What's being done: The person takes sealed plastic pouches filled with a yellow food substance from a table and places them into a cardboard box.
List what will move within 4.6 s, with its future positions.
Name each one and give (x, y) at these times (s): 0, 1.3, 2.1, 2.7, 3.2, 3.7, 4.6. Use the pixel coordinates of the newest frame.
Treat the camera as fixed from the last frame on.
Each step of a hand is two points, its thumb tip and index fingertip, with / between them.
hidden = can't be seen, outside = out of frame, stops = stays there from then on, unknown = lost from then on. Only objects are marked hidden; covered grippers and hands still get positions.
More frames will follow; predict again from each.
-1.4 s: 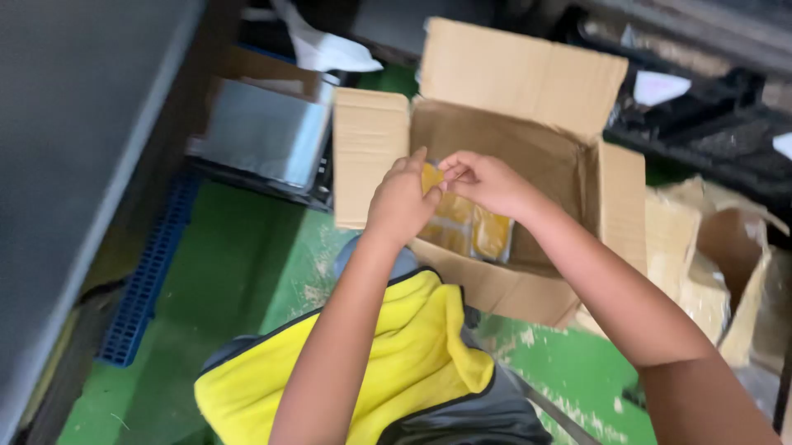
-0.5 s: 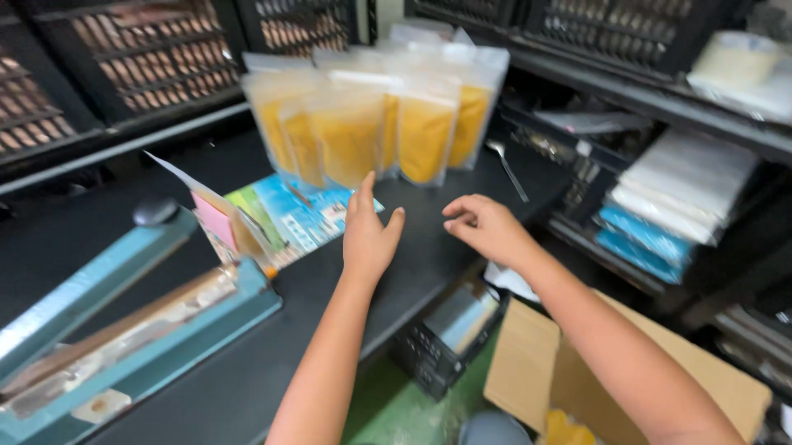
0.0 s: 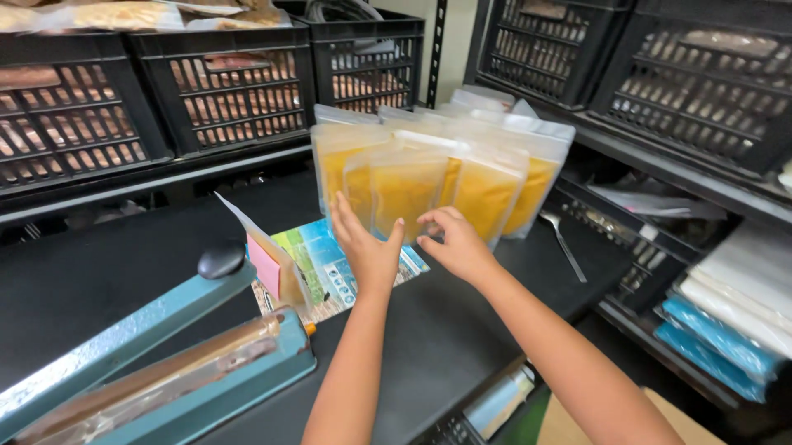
clear pouch of yellow powder: (381, 198) (356, 202) (388, 287) (405, 299) (403, 280) (399, 270) (401, 278)
clear pouch of yellow powder: (415, 195) (414, 212) (453, 283) (467, 286) (462, 276) stops
clear pouch of yellow powder: hidden hidden hidden hidden hidden (394, 214) (378, 228)
left hand: (400, 222)/(337, 190) (369, 206)/(317, 179) (394, 269)/(326, 241) (428, 285)/(355, 249) (370, 266)/(370, 236) (361, 223)/(358, 211) (371, 275)/(335, 249)
right hand: (421, 242)/(419, 223) (403, 167)/(385, 156) (449, 232)/(430, 230) (497, 271)/(507, 215) (474, 296)/(498, 235) (475, 294)/(476, 258) (479, 297)/(480, 265)

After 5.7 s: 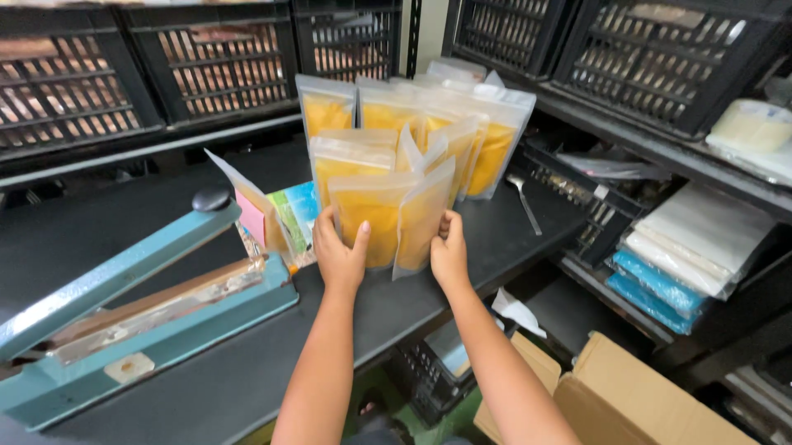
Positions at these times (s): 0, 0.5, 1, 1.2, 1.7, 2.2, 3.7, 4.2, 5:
clear pouch of yellow powder: (366, 220) (366, 221) (362, 231) (381, 236) (505, 312) (612, 401) outside outside outside
clear pouch of yellow powder: (422, 219) (421, 221) (418, 229) (431, 248) (520, 331) (636, 437) outside outside outside
left hand: (367, 225)/(336, 208) (383, 233)/(363, 219) (386, 262)/(366, 249) (386, 271)/(368, 255) (481, 333)/(480, 307) (589, 426)/(584, 394) outside outside outside/(533, 439)
right hand: (438, 239)/(437, 214) (433, 244)/(436, 215) (413, 269)/(423, 231) (425, 278)/(432, 251) (500, 352)/(502, 321) outside/(612, 437) outside outside outside

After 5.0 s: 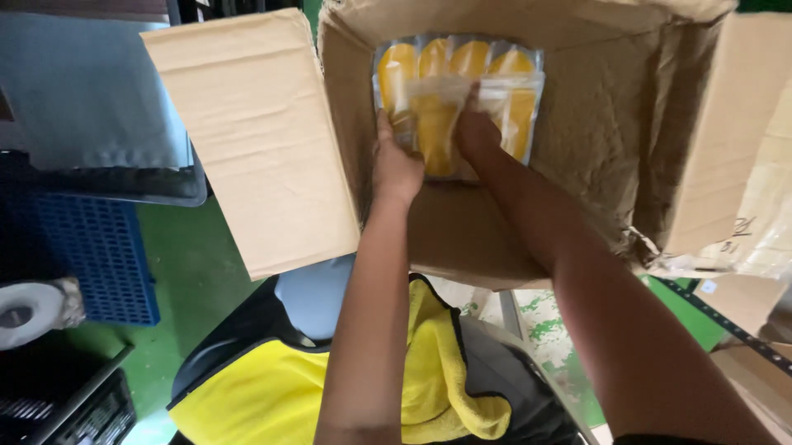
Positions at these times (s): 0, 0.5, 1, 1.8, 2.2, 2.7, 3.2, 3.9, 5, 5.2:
clear pouch of yellow powder: (429, 127) (435, 123) (434, 175) stops
clear pouch of yellow powder: (476, 124) (479, 154) stops
left hand: (415, 153)/(382, 113) (423, 155)/(399, 111) (445, 149)/(430, 113) unknown
right hand: (459, 133)/(477, 91) (432, 173)/(430, 134) (447, 109)/(442, 77) unknown

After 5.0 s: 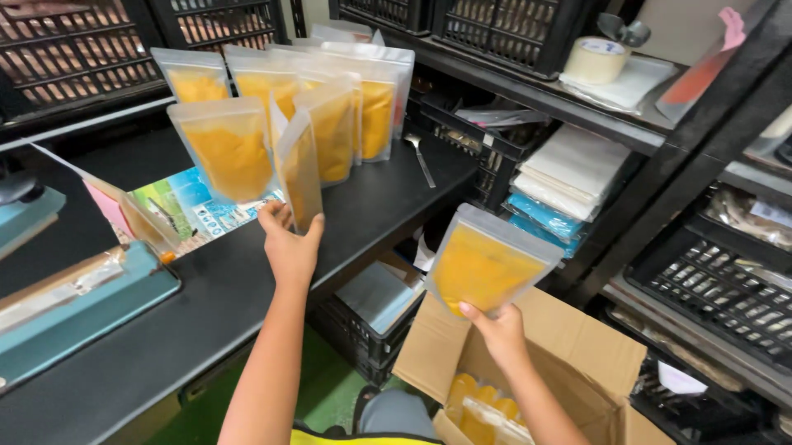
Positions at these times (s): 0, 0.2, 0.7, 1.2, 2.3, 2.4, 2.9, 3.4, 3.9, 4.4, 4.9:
clear pouch of yellow powder: (488, 263) (489, 265) (533, 297) (545, 387) (510, 429) (511, 415) stops
clear pouch of yellow powder: (301, 171) (303, 173) (447, 228) (513, 310) (491, 317) (491, 316) (493, 343) (491, 372) (480, 394) (471, 397) (469, 395)
left hand: (319, 217)/(282, 207) (316, 217)/(297, 212) (437, 273)/(424, 261) (485, 342)/(478, 330) (476, 350)/(469, 327) (477, 349)/(468, 327) (480, 367)/(475, 344) (483, 362)/(484, 364) (481, 353)/(491, 349) (480, 347)/(488, 347) (484, 347)/(491, 347)
right hand: (463, 305)/(469, 291) (463, 309)/(474, 287) (507, 333)/(519, 320) (528, 411)/(538, 408) (484, 385)/(485, 397) (496, 373)/(491, 385) (492, 431)/(494, 422) (509, 393)/(517, 377) (481, 396)/(489, 402) (464, 424)/(467, 401) (465, 421)/(460, 398)

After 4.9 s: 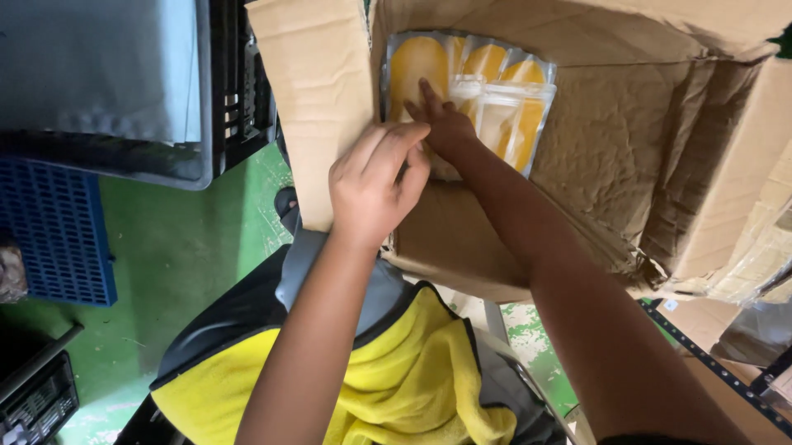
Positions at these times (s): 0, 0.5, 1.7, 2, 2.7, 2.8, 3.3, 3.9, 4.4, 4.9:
clear pouch of yellow powder: (418, 91) (436, 103) stops
left hand: (413, 133)/(430, 128) (433, 178)/(440, 165) unknown
right hand: (424, 132)/(406, 101) (432, 161)/(427, 98) unknown

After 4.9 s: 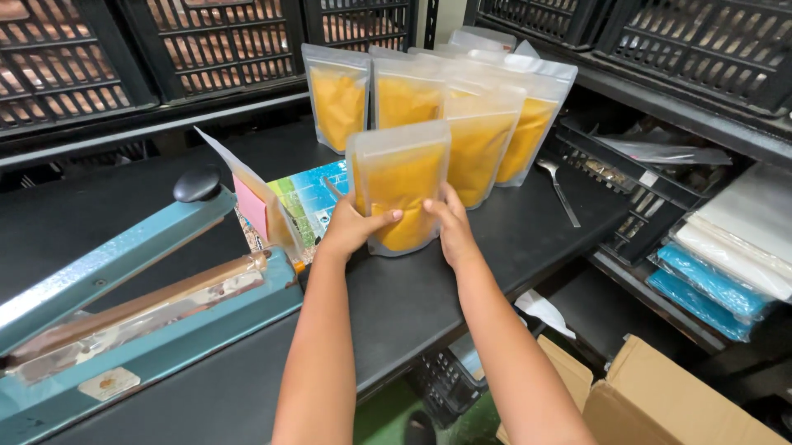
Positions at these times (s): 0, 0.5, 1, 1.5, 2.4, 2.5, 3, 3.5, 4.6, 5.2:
clear pouch of yellow powder: (360, 185) (360, 185) (362, 185) (361, 182) (354, 158) (367, 155) (462, 201) (655, 307) outside outside
clear pouch of yellow powder: (403, 188) (408, 189) (410, 187) (411, 187) (409, 182) (424, 181) (536, 231) (701, 339) outside outside
left hand: (410, 218)/(390, 192) (410, 217)/(389, 202) (412, 213)/(390, 201) (413, 210)/(389, 199) (407, 194)/(381, 189) (416, 197)/(389, 187) (521, 256)/(478, 233) (681, 360)/(642, 333) outside outside
right hand: (424, 201)/(427, 173) (445, 185)/(436, 190) (439, 183)/(426, 181) (439, 186)/(425, 183) (403, 229)/(422, 196) (414, 231)/(435, 201) (514, 288)/(544, 242) (671, 394)/(704, 361) outside outside

